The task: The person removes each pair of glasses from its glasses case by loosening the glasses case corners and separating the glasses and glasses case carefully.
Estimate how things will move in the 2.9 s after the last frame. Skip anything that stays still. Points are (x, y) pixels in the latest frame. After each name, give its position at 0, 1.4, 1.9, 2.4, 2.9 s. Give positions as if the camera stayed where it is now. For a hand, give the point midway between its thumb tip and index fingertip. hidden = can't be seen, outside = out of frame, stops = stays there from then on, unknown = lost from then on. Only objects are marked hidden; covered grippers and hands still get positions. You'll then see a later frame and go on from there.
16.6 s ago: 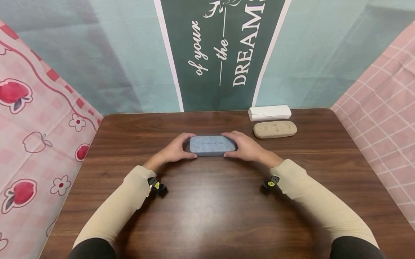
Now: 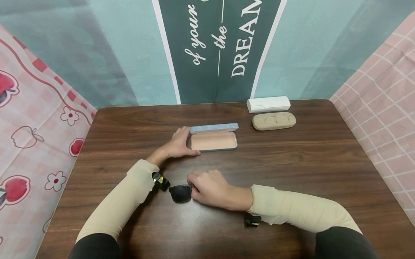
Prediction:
right hand: (197, 190) (193, 193) (192, 192) (191, 192) (194, 171)

